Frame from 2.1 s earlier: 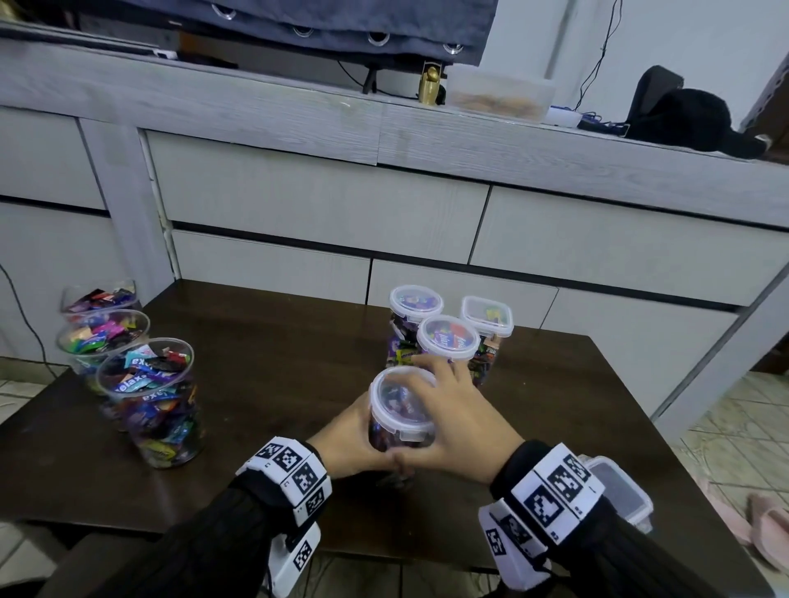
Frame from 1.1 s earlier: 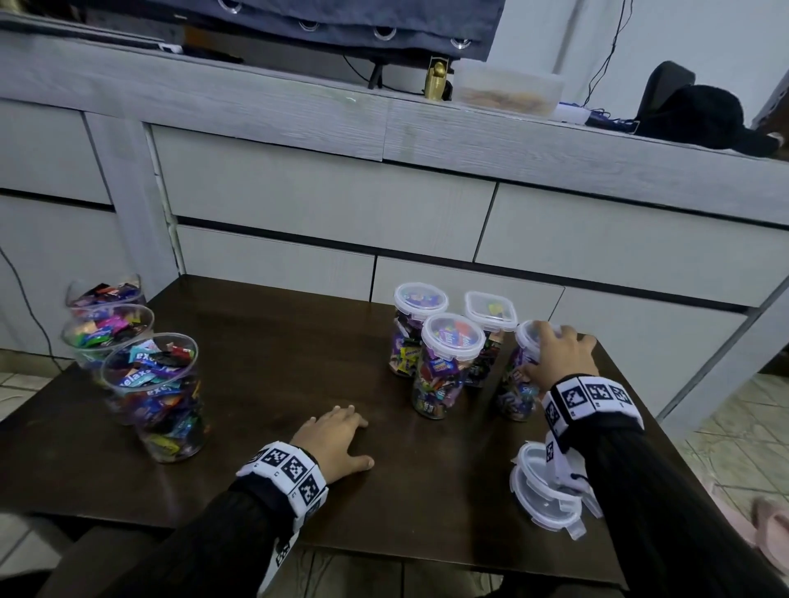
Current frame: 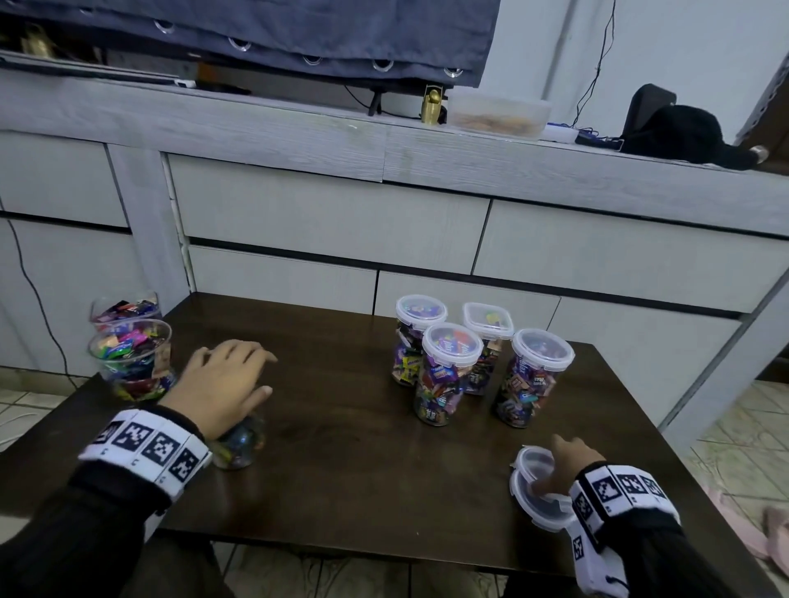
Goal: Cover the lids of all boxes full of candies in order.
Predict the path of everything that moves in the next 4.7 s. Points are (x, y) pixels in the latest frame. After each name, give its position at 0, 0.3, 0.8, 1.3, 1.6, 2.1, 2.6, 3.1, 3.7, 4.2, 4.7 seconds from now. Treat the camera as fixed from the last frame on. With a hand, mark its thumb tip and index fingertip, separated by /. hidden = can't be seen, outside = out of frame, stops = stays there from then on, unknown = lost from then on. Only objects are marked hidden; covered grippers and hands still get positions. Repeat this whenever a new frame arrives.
round clear candy jar: (237, 434) (342, 455) (402, 438) (394, 443) (391, 444) (399, 442) (398, 437) (402, 435) (403, 437) (464, 416) (482, 391)
round clear plastic lid: (536, 473) (533, 468) (519, 431) (409, 398) (402, 403) (405, 402) (405, 403) (408, 401) (413, 407) (485, 393) (499, 361)
left hand: (278, 383)/(283, 351) (391, 414)/(402, 384) (425, 450)/(419, 364) (416, 456)/(409, 376) (415, 456)/(404, 378) (388, 437)/(375, 356) (417, 462)/(400, 366) (420, 464)/(408, 375) (425, 469)/(417, 390) (396, 482)/(393, 434) (388, 481)/(382, 433)
right hand: (523, 483)/(550, 451) (521, 476)/(547, 441) (508, 457)/(523, 407) (406, 437)/(392, 375) (399, 441)/(388, 381) (418, 404)/(409, 380) (396, 442)/(404, 375) (424, 435)/(427, 393) (401, 445)/(404, 369) (470, 427)/(480, 371) (496, 390)/(500, 352)

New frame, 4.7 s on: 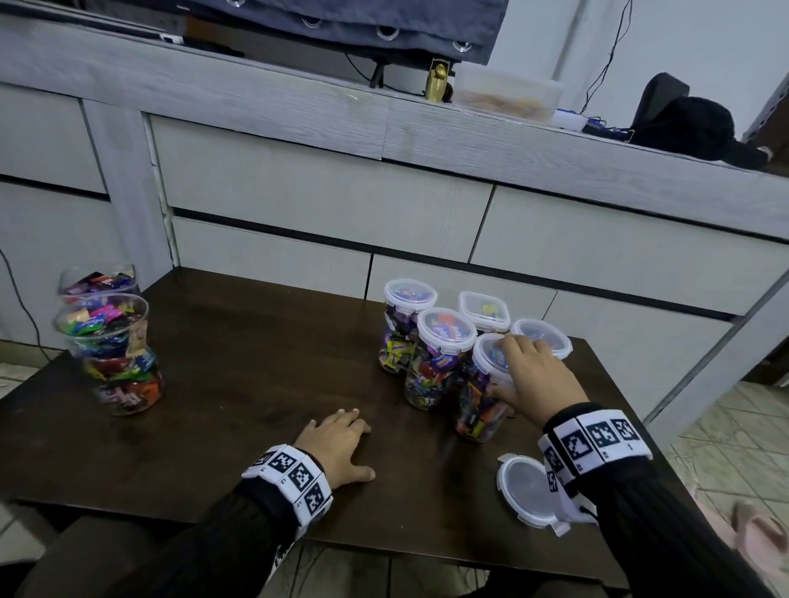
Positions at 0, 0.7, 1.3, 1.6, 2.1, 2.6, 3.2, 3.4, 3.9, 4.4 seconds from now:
round clear candy jar: (486, 392) (508, 379) stops
round clear candy jar: (115, 355) (115, 355) (221, 364) (335, 399) (386, 442) (392, 446) (400, 448) (400, 449) (400, 438) (398, 440)
round clear plastic lid: (531, 491) (531, 491) (506, 486) (466, 426) (398, 392) (404, 402) (411, 405) (410, 407) (408, 398) (406, 404)
left hand: (374, 471)/(370, 422) (184, 314)/(85, 277) (253, 360)/(179, 312) (355, 415)/(335, 351) (414, 453)/(399, 379) (411, 459)/(386, 358) (406, 458)/(399, 360) (418, 463)/(403, 370) (406, 453)/(398, 374) (404, 476)/(403, 389)
right hand: (489, 384)/(496, 344) (493, 442)/(535, 420) (489, 498)/(499, 443) (449, 447)/(446, 390) (390, 426)/(380, 364) (389, 440)/(380, 369) (421, 448)/(403, 383) (414, 456)/(404, 389) (416, 443)/(412, 383) (406, 458)/(385, 390)

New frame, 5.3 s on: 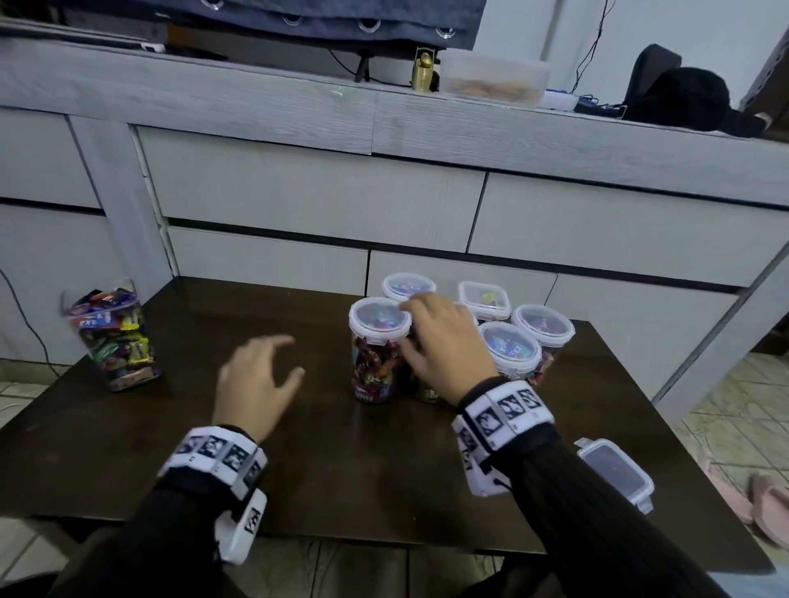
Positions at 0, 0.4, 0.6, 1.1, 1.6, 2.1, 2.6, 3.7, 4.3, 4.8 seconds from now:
square clear candy box: (113, 337) (113, 337) (120, 331) (215, 357) (343, 425) (379, 433) (389, 443) (398, 449) (399, 446) (406, 436)
square clear plastic lid: (615, 472) (580, 463) (570, 460) (554, 456) (510, 470) (468, 418) (388, 404) (398, 410) (396, 405) (410, 396)
left hand: (297, 365)/(284, 333) (158, 311)/(71, 283) (142, 318)/(97, 313) (239, 356)/(225, 337) (344, 441)/(318, 381) (397, 458)/(375, 372) (415, 455)/(384, 369) (402, 466)/(394, 376) (408, 465)/(402, 386) (383, 454)/(388, 386)
right hand: (407, 337)/(407, 307) (566, 383)/(596, 368) (561, 425)/(610, 421) (550, 447)/(568, 436) (492, 475)/(516, 425) (446, 422)/(451, 378) (375, 425)/(368, 365) (412, 449)/(385, 379) (391, 440)/(398, 401) (429, 436)/(407, 390)

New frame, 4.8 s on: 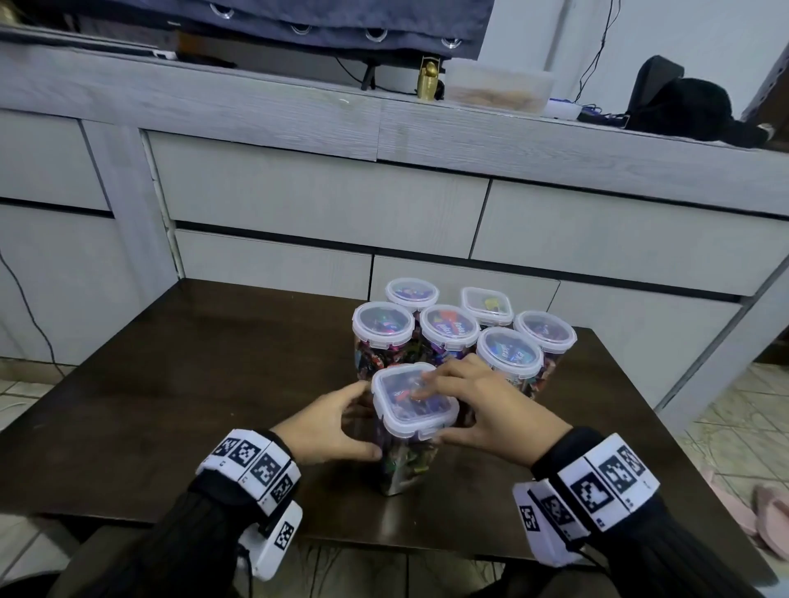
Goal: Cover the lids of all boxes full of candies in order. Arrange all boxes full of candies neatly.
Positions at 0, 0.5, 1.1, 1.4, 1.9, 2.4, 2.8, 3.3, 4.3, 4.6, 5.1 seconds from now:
round clear candy jar: (382, 342) (382, 342) (382, 342) (382, 342) (382, 342) (382, 342) (382, 342) (374, 331) (302, 293) (301, 270) (303, 269)
square clear candy box: (408, 439) (400, 439) (396, 433) (395, 433) (391, 429) (390, 433) (391, 436) (347, 422) (265, 296) (274, 274) (275, 268)
round clear plastic lid: (383, 322) (383, 322) (383, 322) (383, 322) (383, 322) (383, 322) (383, 322) (378, 320) (305, 267) (302, 246) (301, 244)
square clear plastic lid: (413, 398) (406, 398) (403, 393) (400, 394) (397, 389) (395, 393) (397, 398) (360, 385) (267, 262) (275, 244) (277, 238)
left hand: (384, 457)/(390, 389) (395, 458)/(399, 378) (407, 453)/(392, 372) (387, 444)/(386, 377) (400, 453)/(385, 376) (399, 452)/(392, 372) (413, 448)/(402, 345) (355, 430)/(381, 360) (258, 300)/(267, 263) (267, 275)/(274, 243) (272, 270)/(277, 233)
right hand: (430, 439)/(410, 393) (430, 451)/(401, 393) (412, 428)/(402, 392) (439, 433)/(421, 387) (407, 423)/(396, 381) (396, 431)/(392, 389) (435, 358)/(422, 344) (397, 353)/(384, 313) (316, 278)/(307, 261) (313, 252)/(306, 239) (306, 269)/(307, 236)

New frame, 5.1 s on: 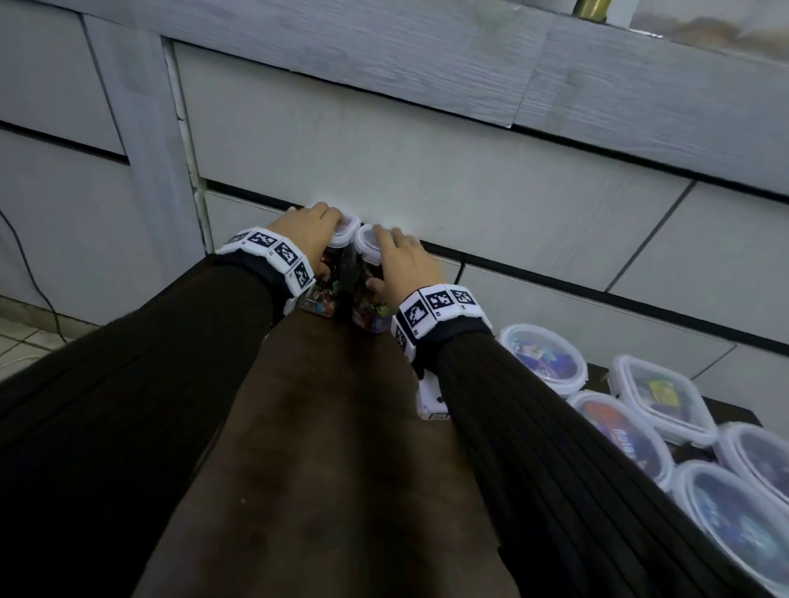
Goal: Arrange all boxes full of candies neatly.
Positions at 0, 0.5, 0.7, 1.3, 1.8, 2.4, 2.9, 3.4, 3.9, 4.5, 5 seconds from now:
round clear candy jar: (734, 520) (734, 520) (734, 520) (734, 520) (734, 520) (734, 520) (734, 520) (682, 565) (534, 437) (569, 356) (571, 331)
round candy jar with lid: (541, 361) (541, 361) (529, 406) (467, 390) (456, 328) (447, 301) (437, 296) stops
round candy jar with lid: (620, 438) (585, 474) (571, 488) (540, 440) (506, 347) (490, 313) (501, 305) stops
square candy box with lid: (661, 402) (661, 402) (661, 402) (661, 402) (661, 402) (661, 402) (661, 402) (641, 408) (613, 439) (604, 374) (606, 364)
round clear plastic lid: (737, 515) (737, 515) (737, 515) (737, 515) (737, 515) (737, 515) (737, 515) (712, 511) (554, 386) (573, 313) (577, 291)
left hand: (325, 271)/(338, 218) (505, 393)/(533, 324) (508, 387)/(564, 340) (451, 359)/(495, 319) (450, 300)/(469, 270) (442, 280)/(460, 240) (648, 446)/(634, 411) (695, 573)/(731, 562) (544, 425)/(593, 396) (579, 342)/(600, 317) (580, 317)/(597, 298)
right hand: (373, 279)/(380, 229) (539, 356)/(556, 332) (581, 432)/(600, 397) (564, 414)/(546, 379) (529, 323)/(518, 297) (513, 292)/(506, 270) (646, 352)/(618, 328) (689, 439)/(654, 385) (644, 410)/(628, 356) (633, 326)/(631, 321) (637, 314)/(632, 303)

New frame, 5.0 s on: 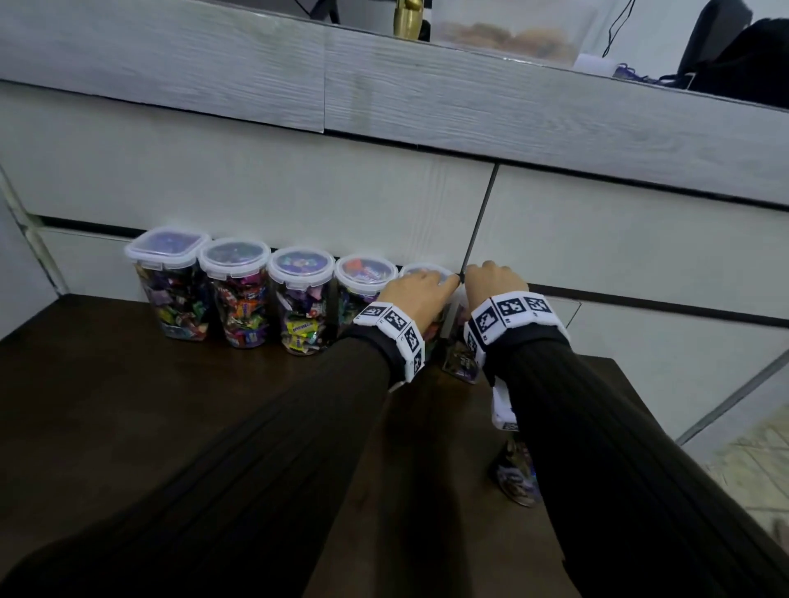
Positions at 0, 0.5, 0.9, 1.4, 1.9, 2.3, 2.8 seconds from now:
round candy jar with lid: (518, 469) (518, 469) (518, 469) (518, 469) (550, 427) (530, 352) (521, 338)
square candy box with lid: (464, 339) (463, 330) (463, 326) (479, 325) stops
left hand: (430, 300)/(444, 280) (426, 303)/(444, 280) (422, 303)/(446, 277) (390, 459)/(388, 419) (377, 500)/(365, 440) (380, 498)/(368, 427) (381, 499)/(367, 429)
right hand: (475, 289)/(475, 280) (474, 289)/(473, 284) (479, 293)/(480, 283) (519, 396)/(552, 352) (569, 421)/(567, 367) (549, 336)/(547, 305) (537, 332)/(537, 295)

